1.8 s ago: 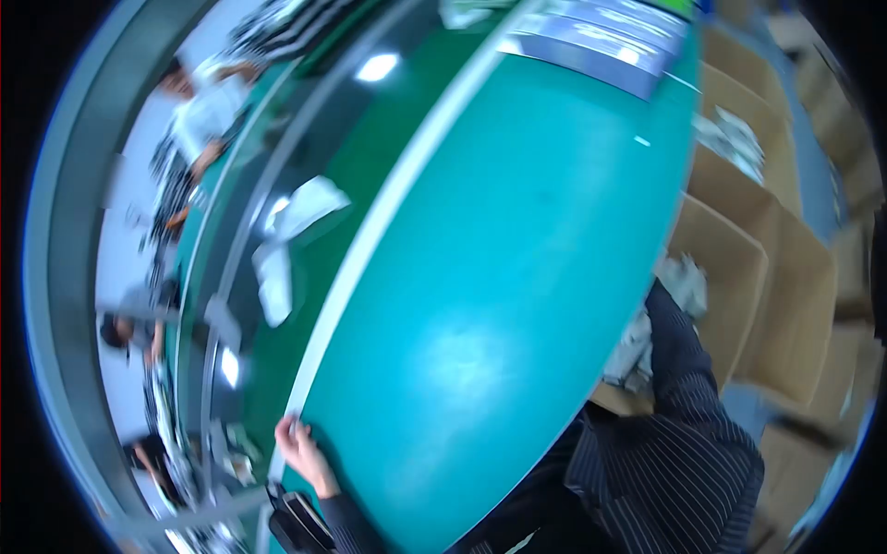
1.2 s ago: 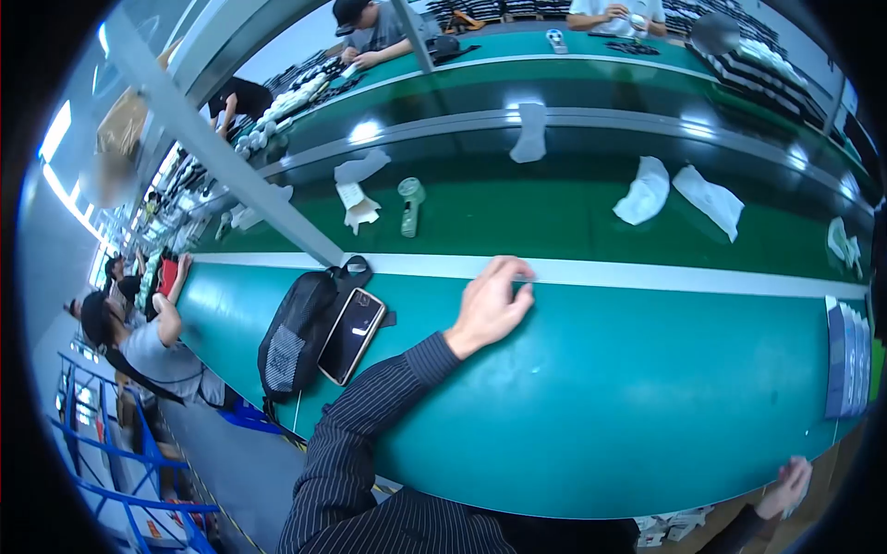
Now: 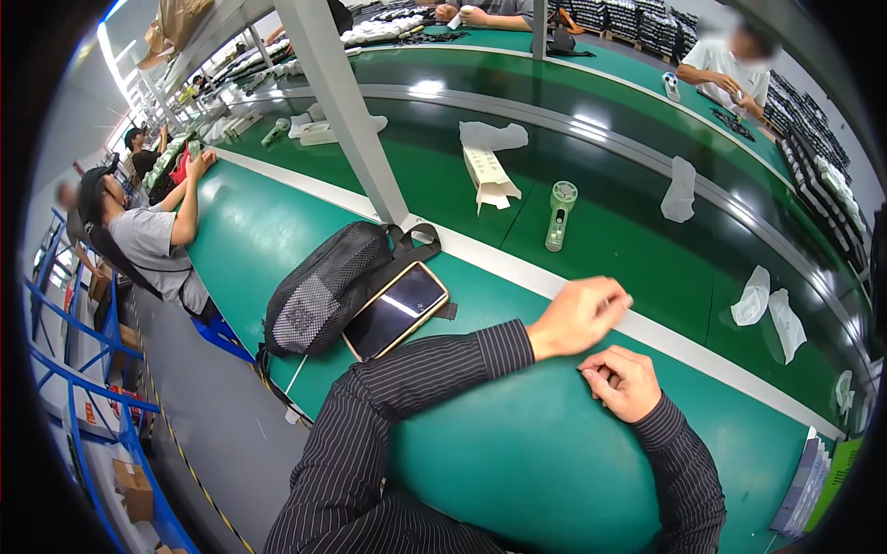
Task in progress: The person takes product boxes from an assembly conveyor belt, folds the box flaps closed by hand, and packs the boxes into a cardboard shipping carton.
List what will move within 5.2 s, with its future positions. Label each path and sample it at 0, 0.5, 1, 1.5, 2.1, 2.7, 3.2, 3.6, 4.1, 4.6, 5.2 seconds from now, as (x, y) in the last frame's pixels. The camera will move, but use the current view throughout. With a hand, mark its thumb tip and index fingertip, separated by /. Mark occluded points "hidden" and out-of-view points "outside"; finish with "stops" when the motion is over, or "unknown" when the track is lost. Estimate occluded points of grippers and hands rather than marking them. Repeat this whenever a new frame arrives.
small white product box: (489, 176) (515, 184) (530, 193) (541, 208) (578, 310) (591, 344) (580, 351) (579, 357) (569, 355) (567, 365) (593, 369)
left hand: (623, 300)/(619, 300) (494, 201)/(506, 168) (506, 213)/(541, 179) (527, 219)/(552, 192) (597, 308)/(583, 228) (605, 324)/(601, 275) (589, 322)/(586, 306) (592, 326)/(592, 306) (587, 312)/(589, 291) (584, 315)/(579, 313) (527, 180)/(507, 155)
right hand: (590, 371)/(588, 368) (587, 369)/(584, 366) (587, 371)/(584, 368) (588, 371)/(585, 367) (601, 360)/(619, 324) (618, 327)/(624, 302) (603, 331)/(608, 320) (607, 336)/(610, 326) (595, 335)/(603, 308) (595, 336)/(597, 319) (581, 380)/(602, 338)

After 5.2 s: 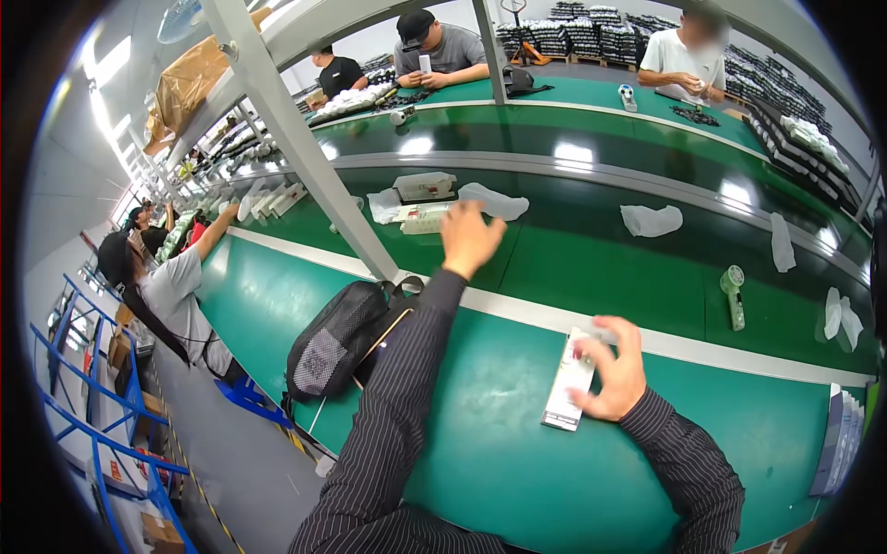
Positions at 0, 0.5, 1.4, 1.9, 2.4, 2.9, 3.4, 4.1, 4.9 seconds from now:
small white product box: (572, 378) (580, 353) (587, 333) (588, 335) (598, 336) (603, 333) (607, 338) (599, 338) hidden
small white product box: (425, 217) (468, 253) (559, 347) (558, 341) (569, 339) (573, 338) (573, 346) (567, 340) hidden
small white product box: (424, 186) (424, 186) (424, 186) (487, 187) (509, 201) (539, 350) (539, 339) (539, 335) hidden
left hand: (498, 222)/(477, 203) (494, 280)/(490, 245) (551, 407)/(574, 340) (497, 201)/(492, 165) (514, 214)/(516, 170) (544, 337)/(532, 301) (533, 324)/(525, 316) (520, 327)/(514, 332) (504, 306)/(507, 315)
right hand: (569, 392)/(580, 350) (549, 403)/(556, 376) (568, 396)/(578, 361) (555, 398)/(557, 360) (557, 392)/(567, 356) (557, 400)/(566, 354) (548, 407)/(553, 347) (529, 393)/(533, 337) unknown

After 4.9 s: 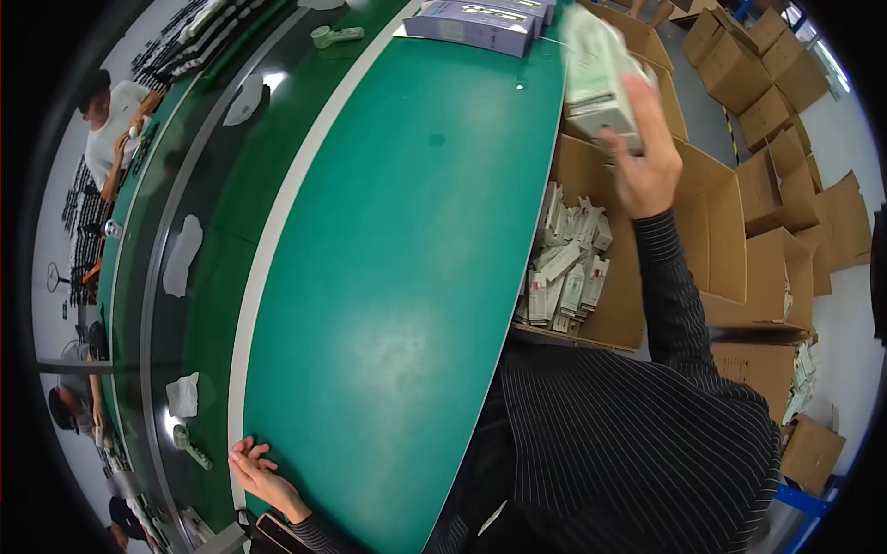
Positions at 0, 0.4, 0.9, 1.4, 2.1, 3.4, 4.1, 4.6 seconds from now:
small white product box: (625, 80) (613, 215) (599, 218) hidden hidden hidden hidden hidden
small white product box: (606, 80) (597, 215) (583, 217) hidden hidden hidden hidden hidden
small white product box: (586, 80) (583, 213) (565, 212) hidden hidden hidden hidden hidden
pair of white product boxes: hidden hidden hidden hidden (194, 539) (204, 519) (218, 542) outside
left hand: (230, 450)/(244, 439) (235, 451)/(247, 443) (241, 440)/(250, 437) (237, 438)/(243, 434) (235, 436)/(234, 435) (210, 503)/(203, 515) (259, 483)/(217, 466) (212, 503)/(196, 496)
right hand: (583, 144)/(614, 88) (577, 237)/(582, 209) (567, 244)/(565, 214) (568, 251)/(563, 215) (606, 144)/(603, 134) (317, 495)/(314, 495) (286, 492)/(236, 476) (298, 507)/(240, 500)

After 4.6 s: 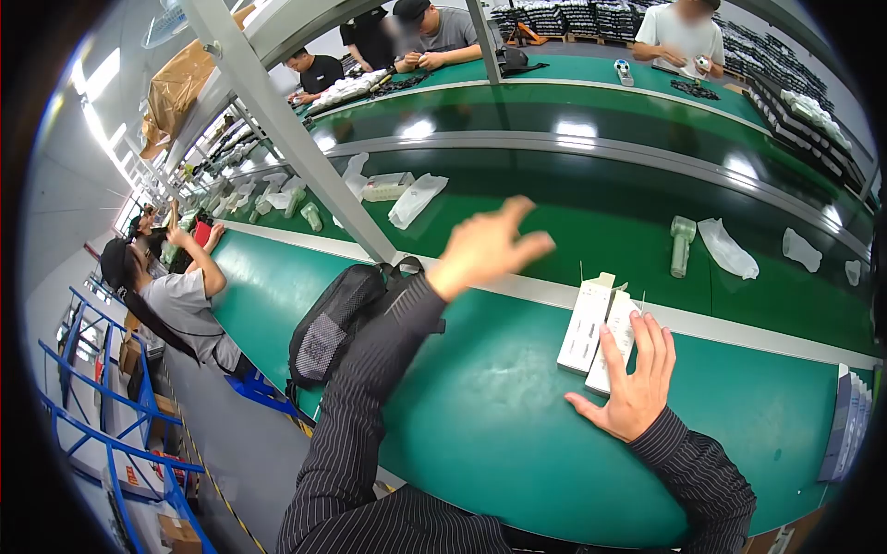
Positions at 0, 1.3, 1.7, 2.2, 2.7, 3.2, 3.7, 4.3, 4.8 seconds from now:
pair of white product boxes: (600, 334) (561, 320) (560, 316) (568, 326) (574, 329) (573, 332) (574, 333) (589, 328) (588, 326)
small white product box: (387, 187) (493, 284) (513, 310) (523, 325) (528, 325) (528, 327) (529, 326) (543, 327) (544, 328)
left hand: (538, 245)/(520, 209) (488, 302)/(477, 287) (514, 337)/(505, 315) (495, 340)/(501, 312) (498, 340)/(510, 316) (491, 343)/(509, 318) (493, 346)/(511, 319) (488, 347)/(507, 317) (484, 346)/(503, 318)
right hand: (577, 394)/(611, 327) (532, 374)/(530, 331) (522, 378)/(527, 328) (516, 379)/(525, 313) (519, 377)/(523, 313) (513, 390)/(510, 326) (518, 382)/(513, 326) (525, 386)/(519, 324) (519, 382)/(512, 319)

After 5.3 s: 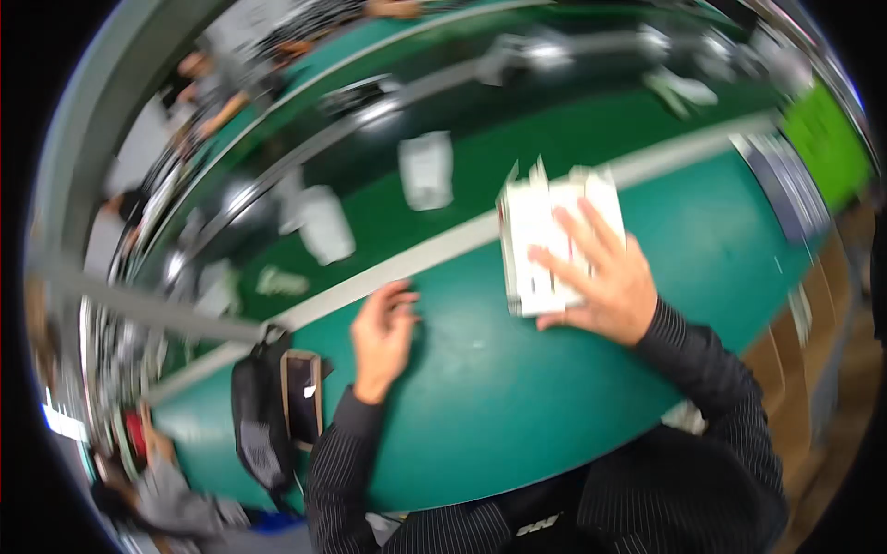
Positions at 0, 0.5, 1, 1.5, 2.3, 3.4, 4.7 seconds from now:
pair of white product boxes: (583, 235) (727, 401) (714, 399) hidden hidden hidden hidden
small white product box: (528, 247) (722, 380) (706, 382) hidden hidden hidden hidden
left hand: (406, 309)/(406, 283) (406, 315)/(401, 295) (394, 325)/(390, 309) (393, 327)/(394, 318) (372, 308)/(369, 296) (410, 366)/(389, 323) (338, 395)/(324, 357)
right hand: (557, 318)/(549, 245) (712, 400)/(743, 383) (631, 394)/(649, 368) (631, 387)/(639, 370) (749, 333)/(748, 322) (401, 363)/(387, 346) (330, 395)/(324, 383)

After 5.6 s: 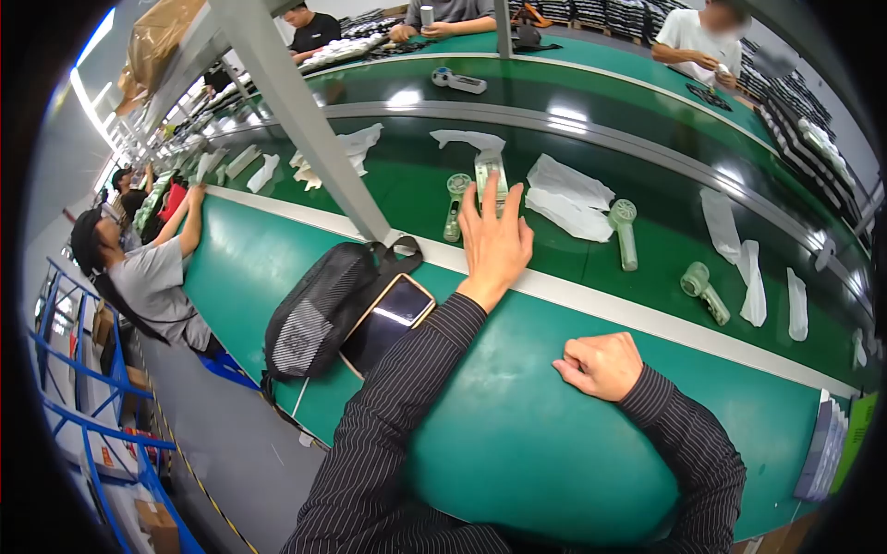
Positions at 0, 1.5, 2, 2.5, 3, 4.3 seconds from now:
small white product box: (491, 184) (487, 300) (464, 294) (432, 299) (402, 303) (342, 259)
left hand: (523, 221)/(520, 189) (489, 290)/(479, 247) (463, 285)/(457, 238) (433, 275)/(434, 238) (409, 282)/(417, 239) (328, 142)/(311, 135)
right hand: (560, 366)/(582, 366) (504, 303)/(514, 274) (482, 292)/(484, 260) (445, 286)/(448, 255) (410, 292)/(412, 253) (324, 301)/(324, 266)

